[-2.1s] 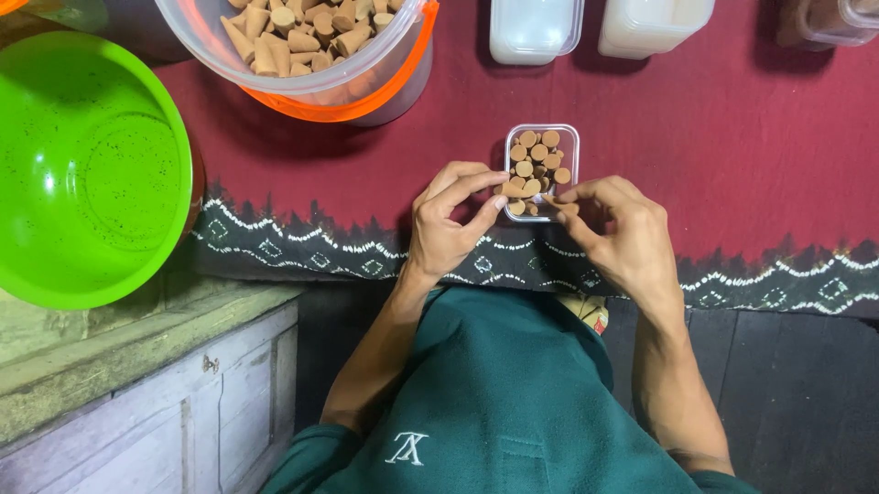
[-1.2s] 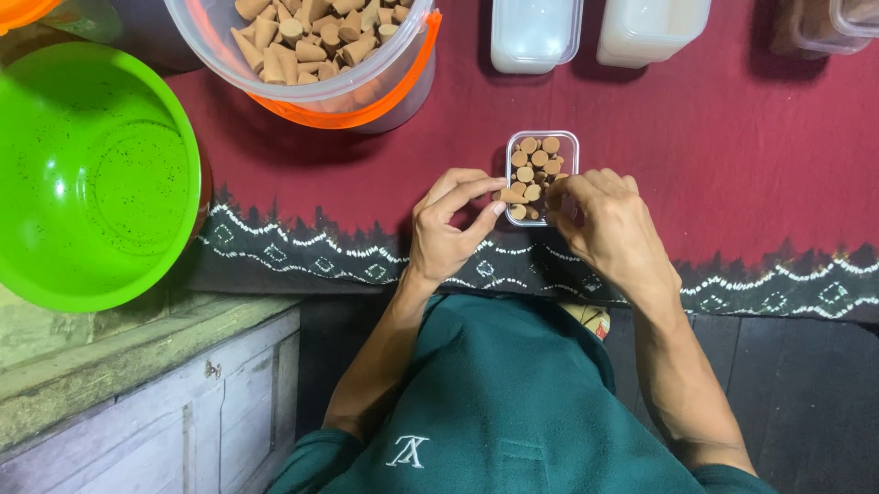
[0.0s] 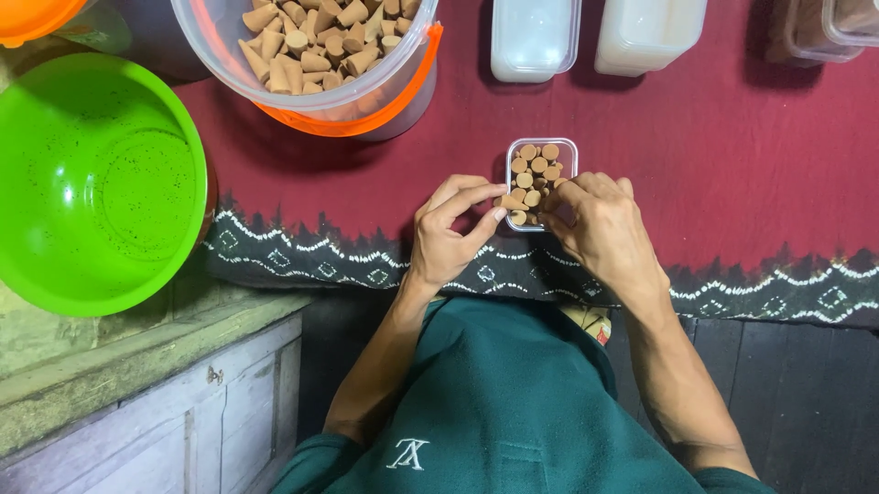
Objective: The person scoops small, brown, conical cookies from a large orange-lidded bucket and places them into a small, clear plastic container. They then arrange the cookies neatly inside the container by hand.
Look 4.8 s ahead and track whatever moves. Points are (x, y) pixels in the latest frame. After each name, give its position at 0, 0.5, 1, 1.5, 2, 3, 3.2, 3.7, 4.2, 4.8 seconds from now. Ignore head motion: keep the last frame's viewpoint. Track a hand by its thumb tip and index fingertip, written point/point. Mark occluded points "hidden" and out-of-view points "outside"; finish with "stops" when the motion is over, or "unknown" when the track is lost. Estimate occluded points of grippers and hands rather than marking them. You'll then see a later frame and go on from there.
brown conical cookie: (547, 203) (545, 201) (547, 200) (548, 199) (549, 199) (598, 200) (579, 204) (558, 197) (547, 202) (544, 202)
brown conical cookie: (512, 203) (512, 204) (516, 206) (522, 209) (526, 212) (534, 216) hidden hidden hidden hidden
left hand: (501, 207)/(506, 188) (501, 208)/(505, 188) (505, 209)/(509, 190) (509, 211)/(514, 190) (513, 212)/(519, 193) (544, 227)/(545, 199) (555, 247)/(551, 200) (552, 250)/(549, 201) stops
right hand: (550, 223)/(554, 214) (552, 222)/(552, 212) (551, 220)/(555, 210) (554, 222)/(554, 209) (555, 216)/(560, 205) (605, 205)/(613, 193) (587, 207)/(589, 193) (567, 202)/(572, 196) (564, 214)/(564, 203) (563, 204)/(562, 199)

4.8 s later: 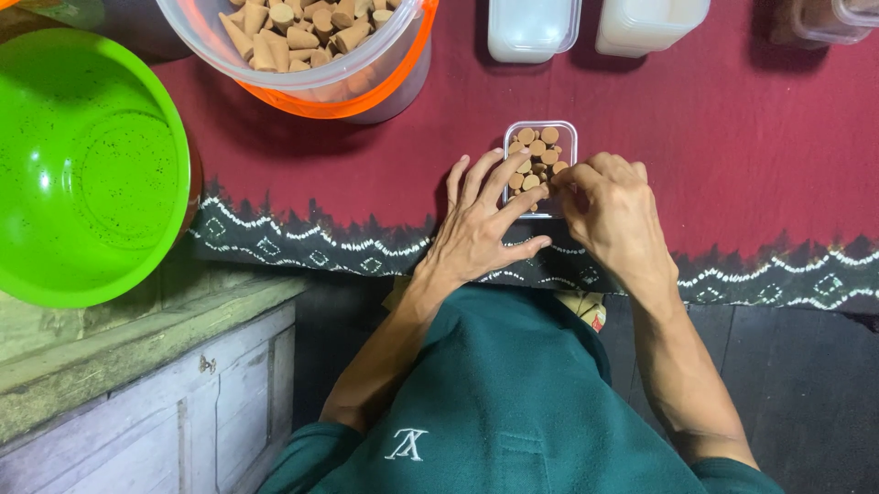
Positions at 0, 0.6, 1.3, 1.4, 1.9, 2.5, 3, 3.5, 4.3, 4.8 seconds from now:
right hand: (562, 193)/(561, 188) (561, 187)/(556, 186) (562, 193)/(565, 188) (562, 195)/(564, 189) (562, 194)/(563, 181) (561, 200)/(571, 183) (558, 198)/(570, 177) (554, 201)/(568, 169) (552, 204)/(568, 182) (559, 204)/(561, 197)

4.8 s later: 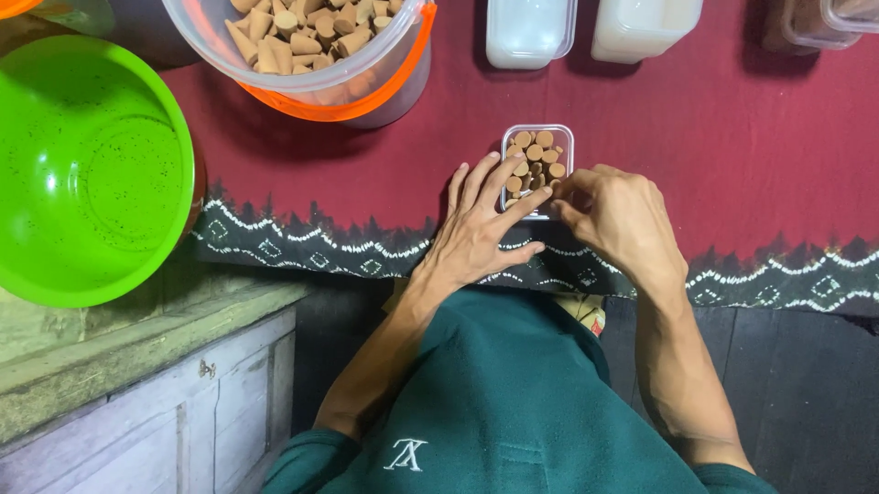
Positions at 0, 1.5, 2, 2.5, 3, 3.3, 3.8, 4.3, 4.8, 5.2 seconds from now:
left hand: (543, 245)/(549, 188) (541, 238)/(539, 187) (544, 241)/(543, 192) (537, 232)/(530, 192) (539, 232)/(535, 185) (541, 238)/(540, 199) (543, 232)/(537, 186) stops
right hand: (557, 204)/(559, 198) (545, 201)/(549, 202) (551, 202)/(555, 183) (548, 200)/(558, 191) (543, 201)/(552, 204) (558, 197)/(561, 195) (551, 196)/(556, 189) (533, 195)/(544, 197) (539, 199)/(542, 185) (540, 197)/(541, 184)

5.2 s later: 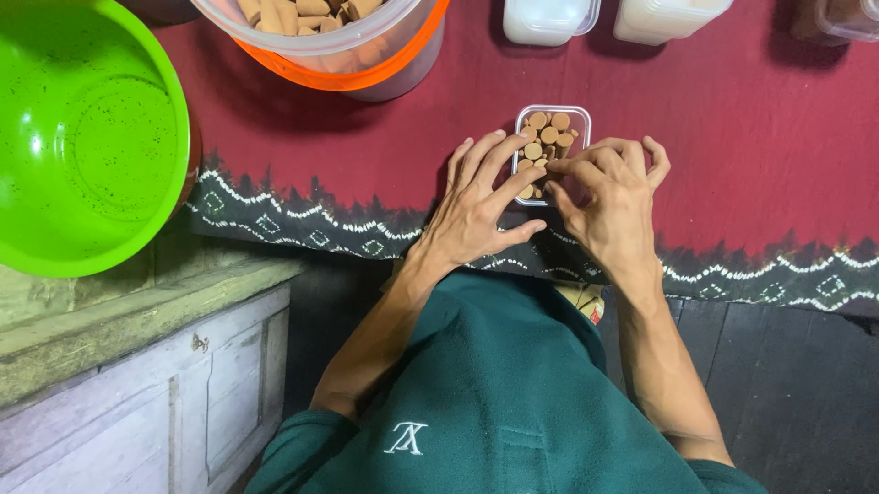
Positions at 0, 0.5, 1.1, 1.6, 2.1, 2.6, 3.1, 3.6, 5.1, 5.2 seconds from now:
brown conical cookie: hidden hidden (561, 164) (585, 177) (575, 174) (559, 180) hidden hidden hidden hidden
right hand: (551, 183)/(554, 169) (555, 184)/(559, 171) (553, 182)/(567, 170) (597, 171)/(603, 154) (578, 183)/(587, 167) (564, 197)/(573, 181) (572, 193)/(578, 185) (560, 186)/(575, 188) (560, 187)/(566, 182) (560, 188)/(566, 183)

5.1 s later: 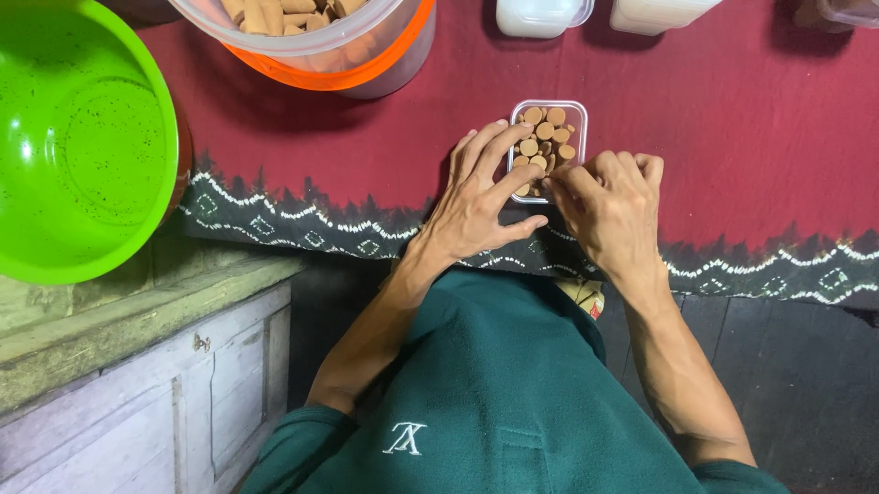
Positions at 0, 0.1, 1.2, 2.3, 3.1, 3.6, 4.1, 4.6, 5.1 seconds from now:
right hand: (557, 183)/(563, 178) (556, 184)/(563, 179) (564, 186)/(563, 172) (570, 199)/(583, 184) (560, 199)/(566, 194) (568, 198)/(569, 186) (558, 192)/(555, 176) (566, 189)/(564, 173) (569, 187)/(582, 182)

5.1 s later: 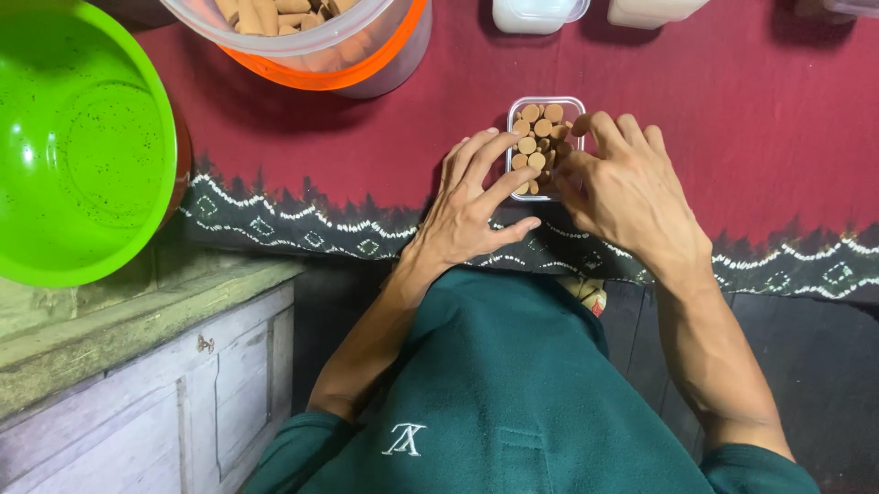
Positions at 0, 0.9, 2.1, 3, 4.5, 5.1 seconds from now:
left hand: (539, 217)/(535, 172) (544, 220)/(540, 177) outside (297, 16)/(313, 13) outside/(327, 8) (312, 23)/(290, 20)
right hand: (568, 184)/(581, 179) (555, 184)/(555, 182) outside outside outside outside

